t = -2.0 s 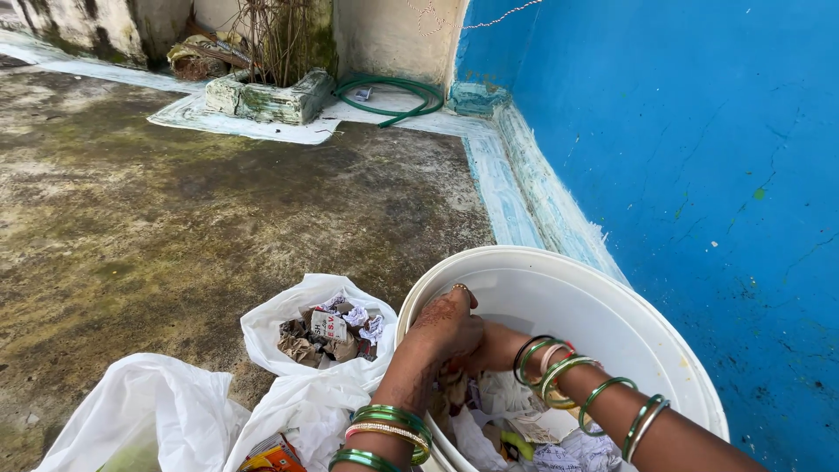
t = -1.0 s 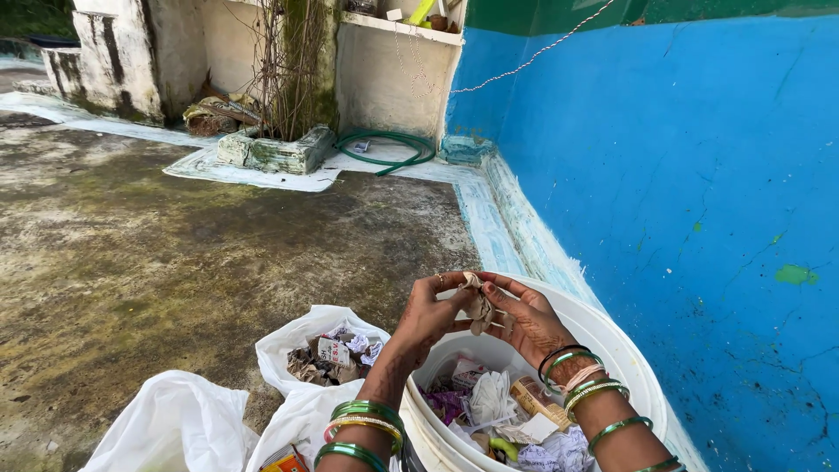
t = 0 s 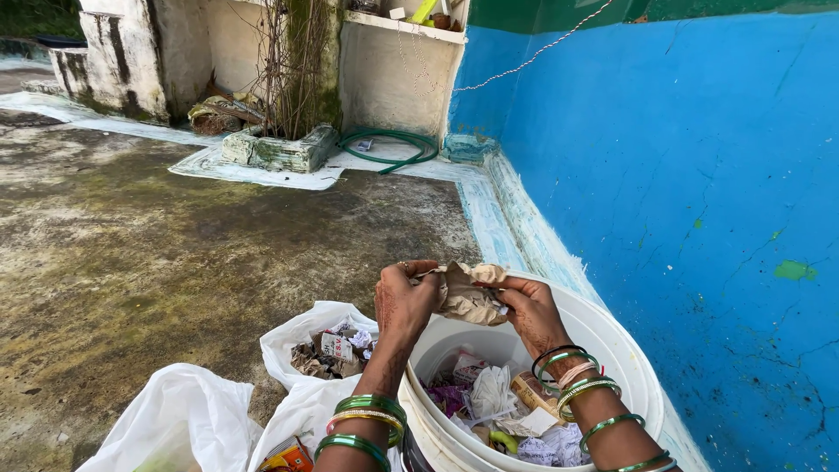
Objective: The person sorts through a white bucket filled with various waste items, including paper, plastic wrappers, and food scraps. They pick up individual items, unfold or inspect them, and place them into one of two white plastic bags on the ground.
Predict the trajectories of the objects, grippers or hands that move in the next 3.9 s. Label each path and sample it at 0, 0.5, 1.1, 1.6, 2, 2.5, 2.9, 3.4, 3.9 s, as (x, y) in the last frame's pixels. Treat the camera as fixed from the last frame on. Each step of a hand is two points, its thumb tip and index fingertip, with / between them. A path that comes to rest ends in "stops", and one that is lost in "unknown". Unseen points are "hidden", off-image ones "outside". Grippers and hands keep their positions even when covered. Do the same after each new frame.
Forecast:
crumpled brown paper: (469, 292) (486, 271) (476, 280) (486, 280) (510, 280) (495, 291) (497, 289) (495, 289) (450, 283)
left hand: (431, 280)/(433, 268) (425, 280)/(422, 259) (467, 278)/(461, 257) (480, 283)/(477, 270) (495, 263)/(483, 248) (487, 290)/(484, 272) (496, 295)/(485, 280) (500, 306)/(487, 277) (448, 280)/(448, 270)
right hand: (499, 291)/(484, 287) (526, 276)/(525, 249) (497, 295)/(495, 238) (492, 281)/(481, 255) (525, 276)/(517, 271) (497, 294)/(490, 268) (508, 279)/(485, 265) (508, 287)/(499, 278) (453, 273)/(447, 267)

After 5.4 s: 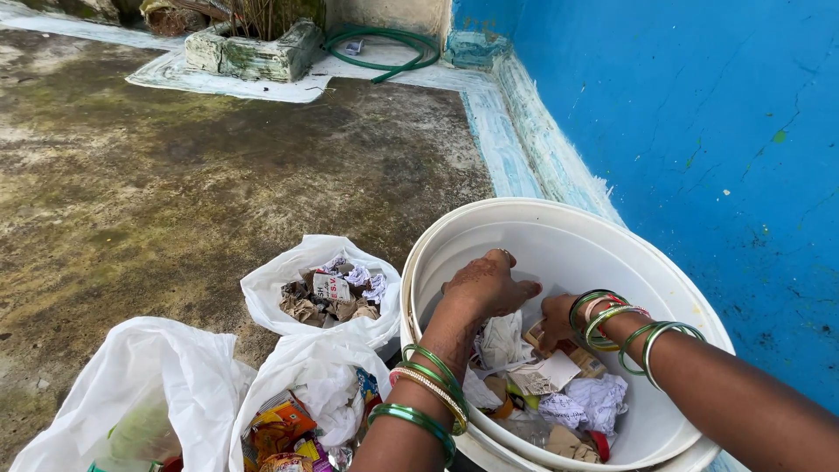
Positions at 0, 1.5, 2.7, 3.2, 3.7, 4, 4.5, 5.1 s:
small plastic bottle with orange-brown label: (564, 349) (66, 457) (145, 451) stops
crumpled thin white plastic bag: (501, 340) (501, 340) (501, 340) (501, 340) (553, 219) (558, 260) (581, 304) (541, 237)
left hand: (538, 292)/(506, 264) (102, 375)/(94, 396) (541, 278)/(506, 286) (528, 286)/(502, 263) (530, 240)/(452, 210) (536, 232)/(514, 211) (557, 306)/(540, 285) (494, 257)/(506, 257)
right hand: (541, 353)/(553, 330) (87, 423)/(76, 344) (518, 277)/(515, 275) (543, 316)/(510, 314) (604, 180)/(580, 158) (591, 204)/(579, 188) (672, 178)/(660, 172) (552, 228)/(534, 215)

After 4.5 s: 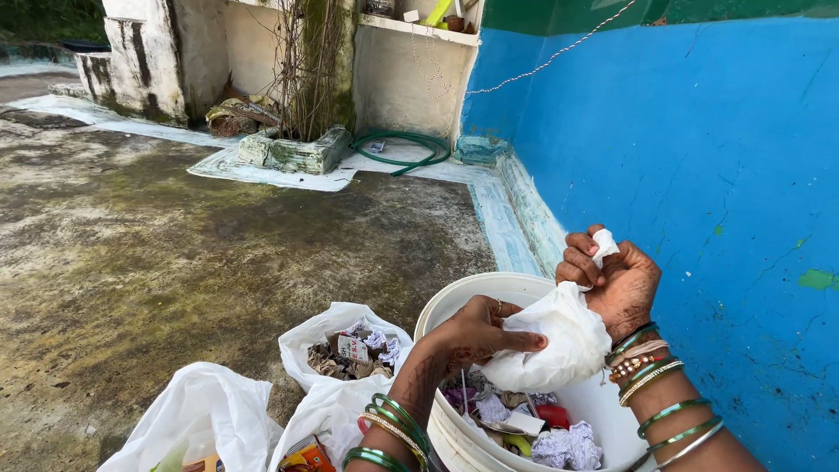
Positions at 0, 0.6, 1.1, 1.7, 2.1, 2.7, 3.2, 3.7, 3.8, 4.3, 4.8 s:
crumpled thin white plastic bag: (553, 338) (524, 290) (496, 287) (521, 310) (514, 296) (526, 287) (544, 300) (502, 292) (511, 288) (518, 284) (519, 298)
left hand: (540, 344)/(529, 332) (491, 306)/(500, 305) (476, 270)/(452, 270) (459, 296)/(444, 259) (491, 281)/(481, 288) (501, 295)/(506, 268) (534, 300)/(505, 261) (474, 274)/(472, 246) (483, 274)/(472, 254) (493, 283)/(488, 255) (527, 289)/(509, 269)
right hand: (613, 251)/(606, 247) (535, 287)/(523, 278) (529, 292)/(518, 274) (566, 292)/(553, 280) (514, 304)/(536, 262) (552, 282)/(538, 264) (557, 294)/(552, 275) (516, 334)/(513, 257) (518, 304)/(519, 266) (542, 282)/(525, 252) (534, 298)/(532, 284)

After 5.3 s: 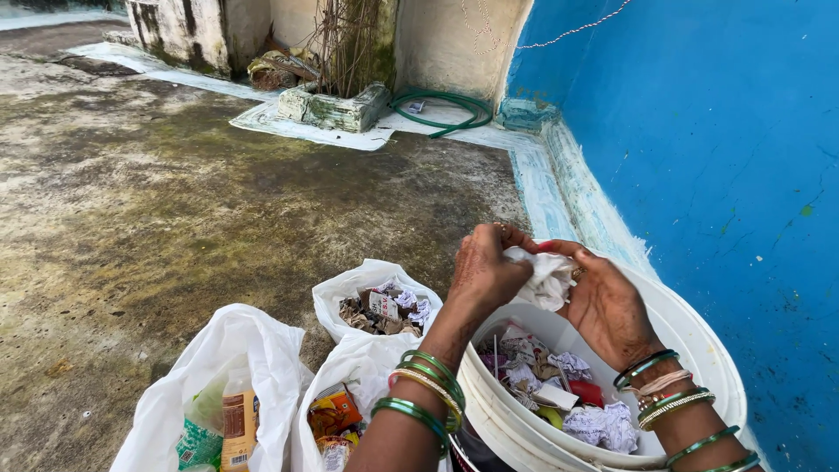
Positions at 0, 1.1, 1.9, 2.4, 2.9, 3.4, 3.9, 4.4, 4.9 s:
crumpled thin white plastic bag: (544, 278) (381, 381) (350, 395) (329, 405) stops
brown paper scrap: hidden hidden hidden hidden hidden hidden (535, 298) (544, 254) (538, 262)
left hand: (532, 266)/(532, 247) (350, 390)/(348, 349) (486, 250)/(451, 246) (556, 309)/(547, 292) (539, 303)/(533, 289) (528, 311)/(517, 296) (538, 302)/(522, 285) (520, 269)/(530, 236) (520, 262)/(509, 252)
right hand: (564, 267)/(544, 247) (363, 454)/(349, 417) (442, 297)/(437, 281) (547, 336)/(541, 326) (542, 347)/(523, 345) (548, 362)/(538, 342) (537, 303)/(546, 307) (565, 256)/(564, 259) (564, 257)/(562, 257)

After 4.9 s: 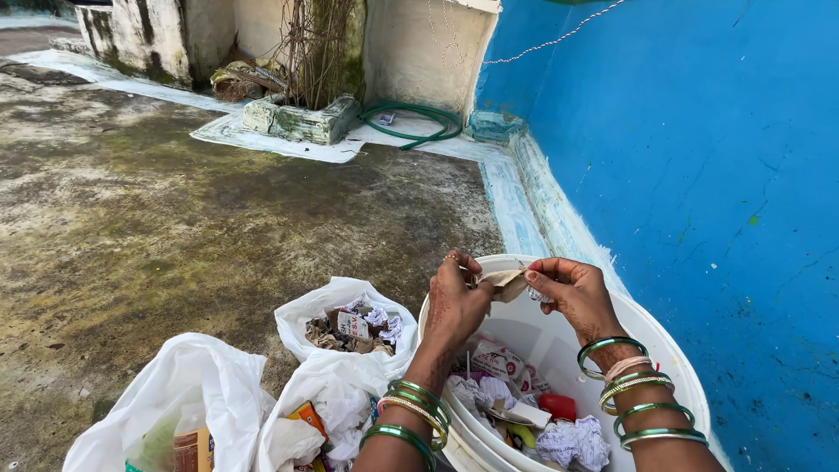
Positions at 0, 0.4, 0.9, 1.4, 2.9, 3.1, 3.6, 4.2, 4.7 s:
brown paper scrap: (505, 282) (519, 276) (504, 271) (496, 263) (517, 284) (508, 287) (518, 283) (500, 266) (384, 263)
left hand: (487, 283)/(476, 273) (503, 294)/(504, 284) (496, 294)/(498, 251) (502, 278)/(484, 245) (501, 291)/(502, 279) (502, 282)/(477, 257) (509, 283)/(499, 272) (501, 268)/(496, 261) (363, 231)/(354, 235)
right hand: (530, 277)/(528, 276) (538, 268)/(538, 267) (519, 275)/(514, 277) (518, 284)/(513, 289) (530, 276)/(517, 260) (517, 275)/(502, 263) (524, 265)/(514, 251) (508, 283)/(497, 257) (389, 257)/(389, 225)

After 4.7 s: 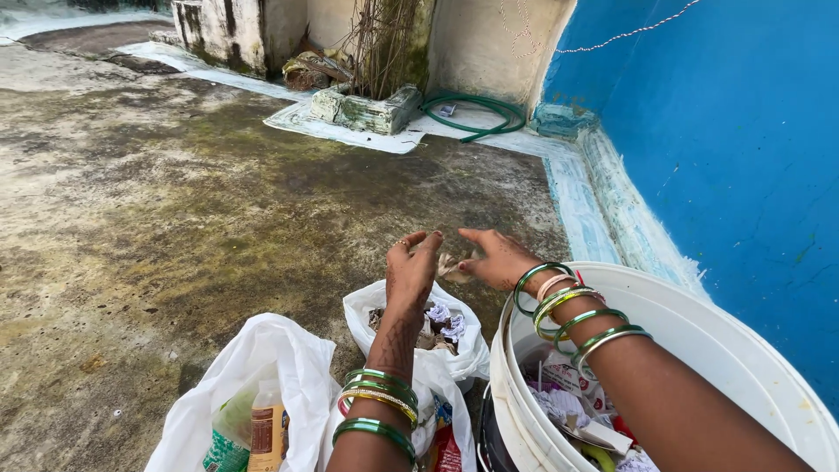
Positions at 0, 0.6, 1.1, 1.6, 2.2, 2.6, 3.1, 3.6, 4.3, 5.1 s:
crumpled white paper with handwriting: hidden hidden (585, 348) (594, 291) (586, 273) (599, 279) (607, 292) (628, 297) (605, 292) (589, 281)
left hand: (435, 233)/(423, 235) (602, 315)/(579, 300) (592, 330)/(580, 305) (575, 303)/(577, 279) (587, 292)/(543, 223) (586, 321)/(571, 221) (588, 303)/(577, 230) (586, 271)/(580, 268) (611, 297)/(591, 271) (580, 270)/(578, 264)
right hand: (458, 262)/(459, 227) (582, 350)/(569, 338) (577, 334)/(570, 332) (610, 298)/(603, 274) (629, 296)/(628, 251) (633, 298)/(632, 238) (622, 285)/(613, 259) (655, 270)/(632, 265) (622, 278)/(609, 264) (599, 313)/(586, 268)

